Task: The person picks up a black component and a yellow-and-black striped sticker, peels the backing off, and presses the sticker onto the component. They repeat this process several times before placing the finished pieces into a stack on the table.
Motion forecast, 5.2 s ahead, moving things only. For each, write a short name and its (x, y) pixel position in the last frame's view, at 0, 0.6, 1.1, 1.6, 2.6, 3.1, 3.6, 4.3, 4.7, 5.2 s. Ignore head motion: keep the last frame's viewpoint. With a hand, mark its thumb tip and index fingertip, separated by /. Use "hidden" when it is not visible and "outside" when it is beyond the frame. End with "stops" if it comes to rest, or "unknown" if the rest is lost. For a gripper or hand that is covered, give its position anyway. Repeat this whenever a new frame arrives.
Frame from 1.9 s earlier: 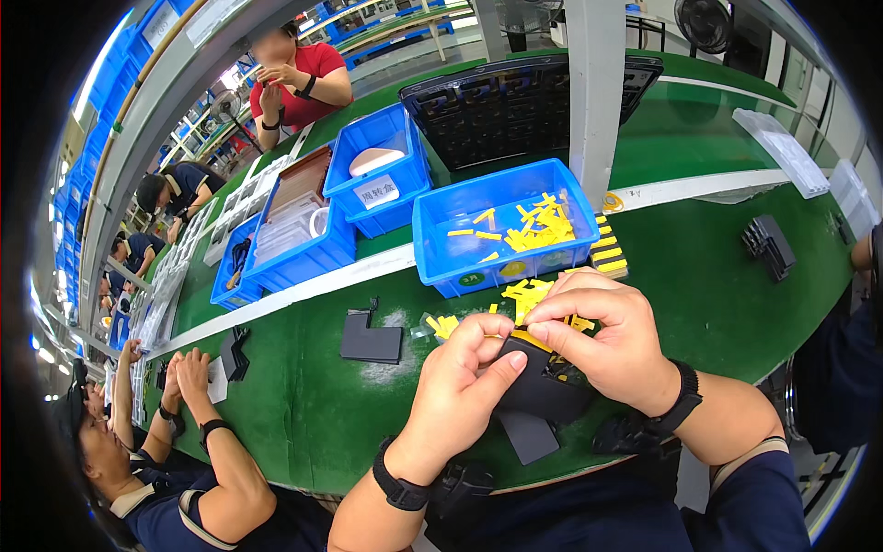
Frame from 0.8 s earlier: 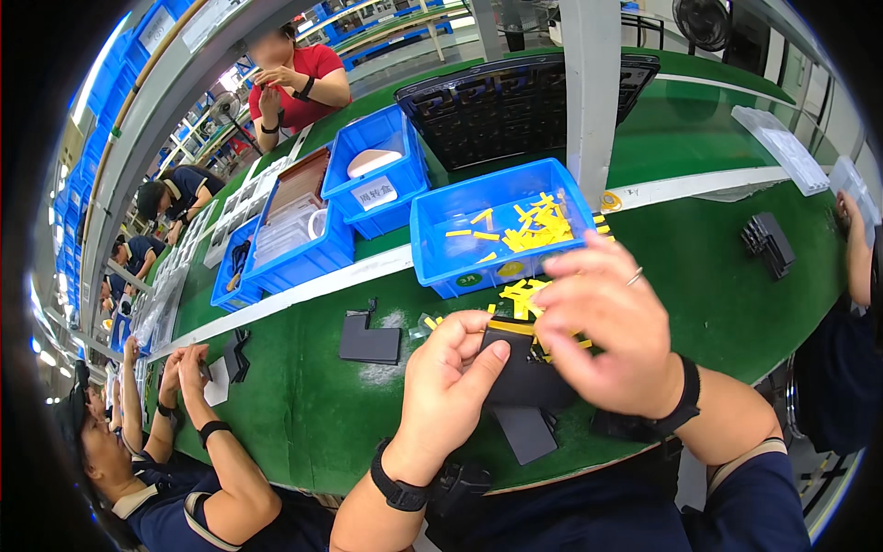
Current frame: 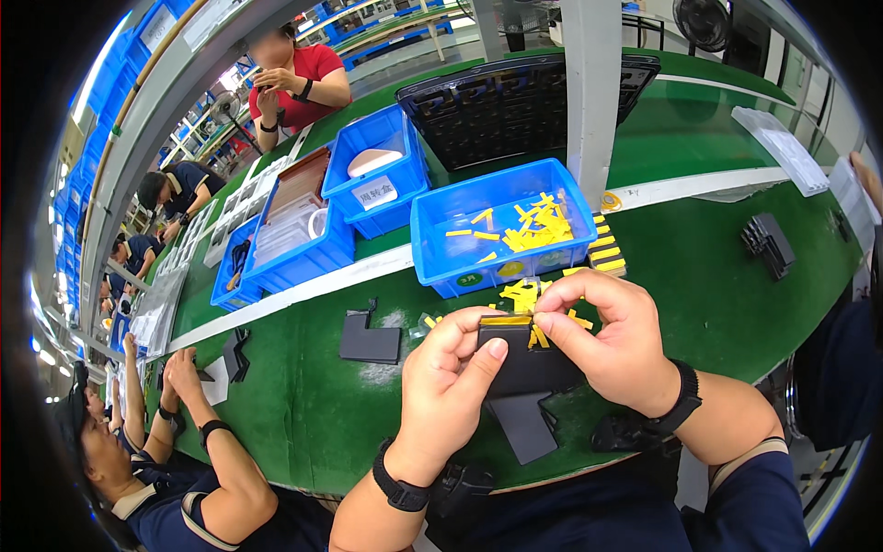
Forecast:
black L-shaped component: (527, 363) (501, 356) (520, 367) (380, 336) (366, 341) stops
black L-shaped component: (523, 422) (523, 422) (523, 422) (523, 422) (523, 422) (523, 422) (523, 422) (531, 402) (536, 381) (534, 385)
nearly empty clear sticker sheet: (539, 306) (543, 269) (542, 294) (534, 287) (464, 330) hidden hidden hidden hidden hidden
yellow-and-black striped sticker sheet: (604, 246) (604, 246) (604, 246) (604, 246) (605, 244) (543, 275) (571, 254) (568, 307) (561, 327) (546, 331)
left hand: (501, 343)/(498, 309) (480, 331)/(477, 304) (495, 340)/(495, 311) (358, 305)/(363, 288) (467, 334)/(454, 319) (504, 330)/(493, 296) (464, 334)/(456, 318) (525, 375)/(523, 348) (513, 352)/(510, 328) (515, 354)/(512, 334)
right hand: (545, 316)/(546, 306) (561, 294)/(547, 276) (542, 304)/(532, 293) (547, 303)/(528, 269) (607, 247)/(627, 247) (544, 286)/(554, 300) (554, 277)/(549, 277) (543, 317)/(538, 299) (542, 333)/(531, 311) (532, 333)/(530, 315)

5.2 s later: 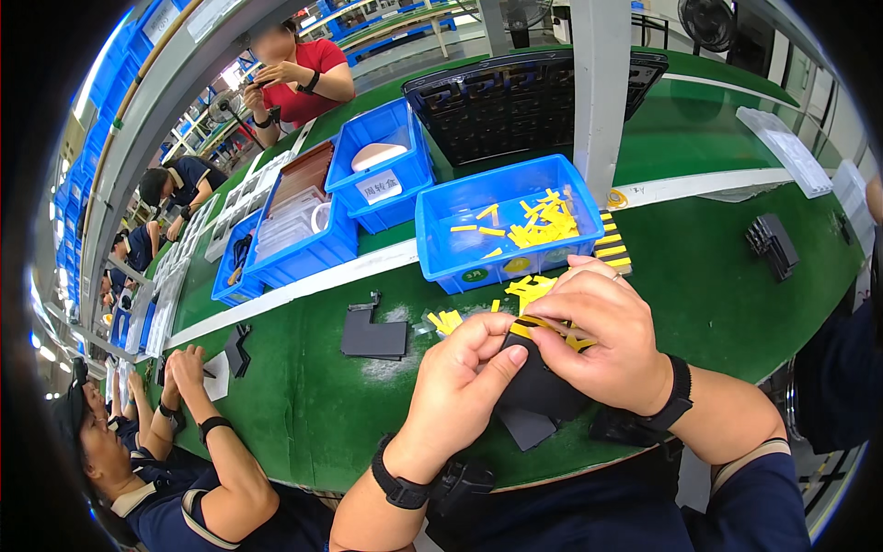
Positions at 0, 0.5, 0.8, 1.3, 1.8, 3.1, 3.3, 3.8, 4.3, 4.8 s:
black L-shaped component: (541, 382) (535, 370) (538, 375) (528, 372) (535, 362) (523, 368) (527, 365) (530, 364) (442, 347) (372, 330)
yellow-and-black striped sticker sheet: (555, 327) (560, 324) (577, 328) (564, 359) (568, 311) (555, 253) (566, 243) (555, 254) (537, 275) (542, 287)
left hand: (521, 350)/(518, 330) (515, 343)/(508, 314) (515, 346)/(512, 320) (519, 351)/(511, 303) (507, 339)/(507, 304) (476, 327)/(491, 317) (489, 326)/(498, 313) (487, 323)/(497, 314) (399, 300)/(379, 274) (502, 331)/(499, 299)
right hand: (538, 330)/(537, 311) (551, 326)/(551, 315) (566, 315)/(566, 307) (541, 341)/(542, 335) (558, 315)/(558, 302) (560, 307)/(550, 263) (552, 302)/(546, 280) (553, 300)/(542, 291) (545, 311)/(526, 266) (537, 312)/(541, 224)

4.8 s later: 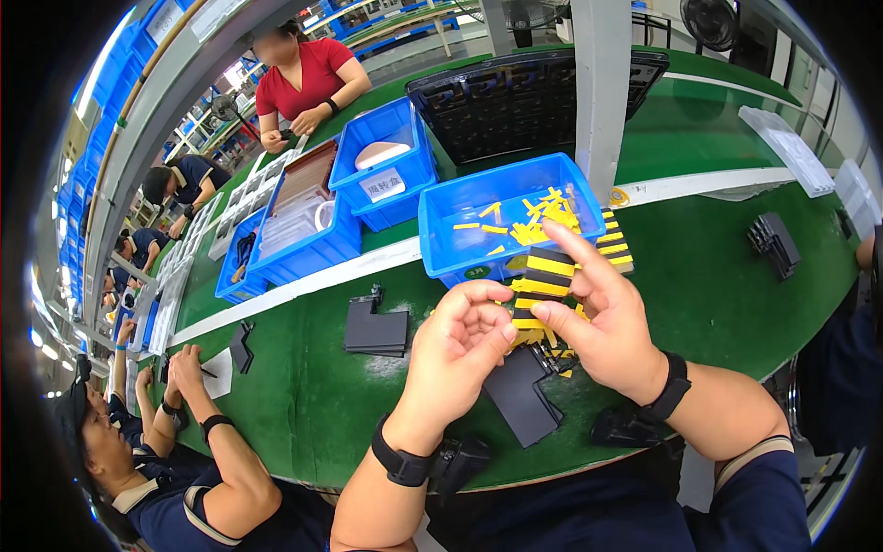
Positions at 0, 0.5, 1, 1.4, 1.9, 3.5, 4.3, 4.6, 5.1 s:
black L-shaped component: (523, 396) (540, 405) (543, 376) (544, 377) (536, 368) (534, 350) (530, 359) (533, 358) (506, 352)
yellow-and-black striped sticker sheet: (544, 284) (566, 277) (561, 303) (559, 317) (547, 310) (561, 306) (572, 248) (566, 250) (562, 251)
left hand: (504, 328)/(501, 296) (537, 431)/(523, 337) (520, 343)/(514, 323) (524, 344)/(517, 323) (516, 341)/(506, 314) (523, 339)/(513, 304) (491, 322)/(497, 311) (494, 323)/(502, 308) (460, 309)/(467, 300)
right hand: (539, 309)/(543, 221) (553, 294)/(559, 272) (543, 321)/(541, 299) (546, 319)/(547, 306) (545, 325)/(547, 307) (552, 308)/(559, 303) (559, 295)/(548, 268) (552, 296)/(546, 277) (557, 289)/(544, 269)

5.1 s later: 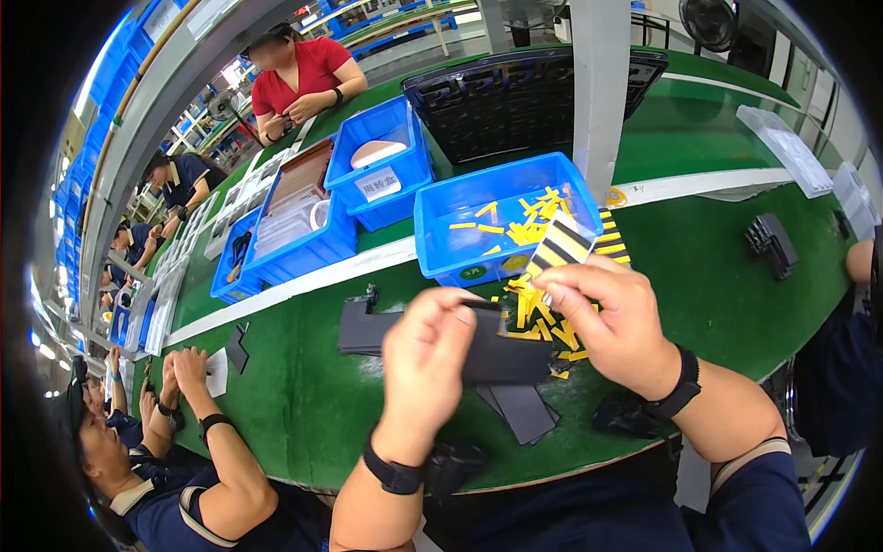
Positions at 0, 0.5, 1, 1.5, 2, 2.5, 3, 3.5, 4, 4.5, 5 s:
black L-shaped component: (502, 353) (370, 324) stops
black L-shaped component: (524, 411) (524, 411) (524, 411) (524, 411) (550, 421) (534, 382) (540, 381) (534, 366) (523, 362) (528, 356) (531, 354)
yellow-and-black striped sticker sheet: (559, 251) (527, 299) (565, 280) (555, 302) (554, 308) (548, 317) (547, 321) (534, 312) (516, 323) (552, 287) (562, 308)
left hand: (455, 310)/(463, 301) (463, 321)/(460, 287) (487, 346)/(476, 307) (527, 384)/(515, 347) (544, 443)/(526, 360) (517, 354)/(513, 332) (520, 353)/(515, 328) (511, 340)/(501, 312) (508, 336)/(498, 302) (504, 334)/(504, 305) (520, 344)/(511, 310)
right hand: (554, 290)/(540, 269) (539, 322)/(533, 234) (552, 289)/(549, 270) (543, 311)/(539, 296) (543, 312)/(539, 299) (547, 318)/(536, 309) (541, 324)/(536, 310) (550, 321)/(548, 311) (548, 334)/(551, 335) (558, 308)/(560, 300) (548, 313)/(556, 304)

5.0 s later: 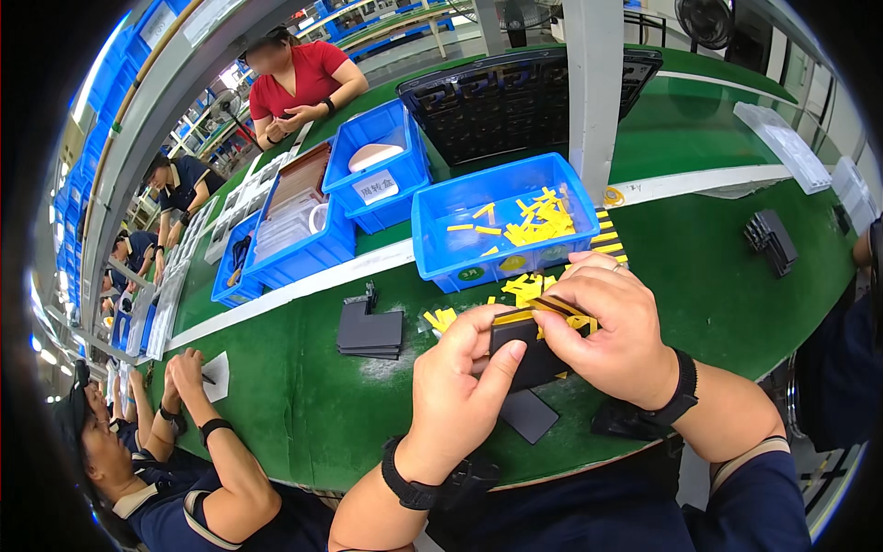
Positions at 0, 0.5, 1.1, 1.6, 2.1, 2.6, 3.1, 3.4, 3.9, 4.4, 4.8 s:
black L-shaped component: (528, 355) (526, 364) (528, 364) (408, 327) (369, 322) stops
black L-shaped component: (528, 414) (528, 414) (528, 414) (528, 414) (528, 414) (528, 414) (527, 393) (536, 370) (536, 372) (531, 363) (523, 364)
yellow-and-black striped sticker sheet: (559, 308) (565, 265) (561, 266) (562, 279) (535, 312) (549, 295) (548, 305) (539, 313) (536, 320) (526, 309) (517, 332)
left hand: (517, 344)/(508, 311) (484, 329)/(502, 316) (488, 326)/(503, 312) (373, 293)/(384, 279) (491, 335)/(492, 304) (523, 405)/(499, 340) (527, 374)/(510, 350) (510, 344)/(506, 330) (512, 342)/(511, 325) (507, 336)/(500, 310) (499, 333)/(498, 305)
right hand: (545, 314)/(553, 304) (555, 291)/(540, 261) (546, 297)/(540, 283) (554, 291)/(534, 264) (528, 323)/(511, 270) (541, 305)/(539, 289) (540, 316)/(535, 301) (540, 314)/(533, 303) (542, 318)/(537, 309) (546, 320)/(546, 311) (551, 323)/(548, 321)

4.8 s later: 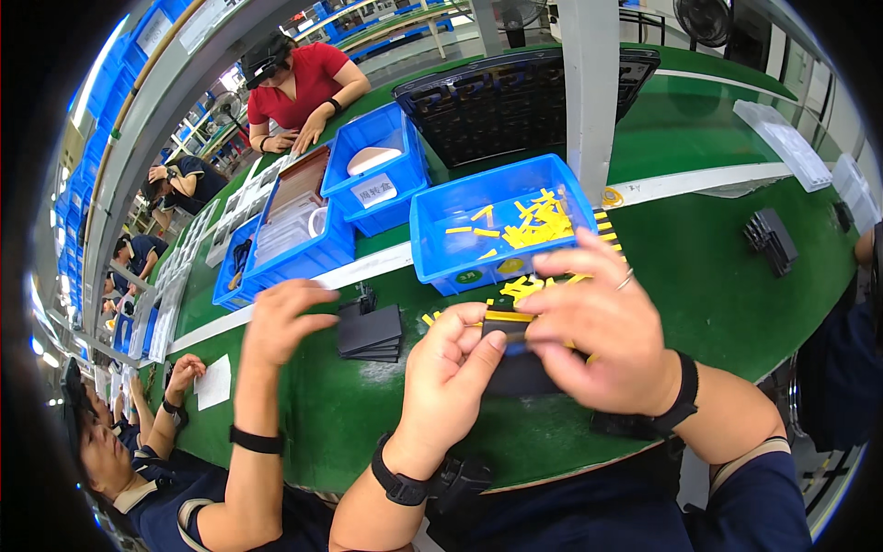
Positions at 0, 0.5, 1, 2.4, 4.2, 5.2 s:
black L-shaped component: (519, 367) (511, 358) (521, 356) (526, 361) (372, 345) (372, 345)
yellow-and-black striped sticker sheet: (513, 335) (509, 344) (540, 306) (551, 262) (501, 314) (489, 336)
left hand: (497, 336)/(496, 308) (512, 348)/(504, 303) (500, 337)/(498, 306) (496, 336)/(497, 307) (484, 335)/(482, 303) (474, 333)/(473, 310)
right hand: (548, 326)/(544, 324) (536, 345)/(529, 340) (543, 313)/(547, 303) (544, 298)/(547, 287) (520, 333)/(515, 299) (759, 262)/(771, 216)

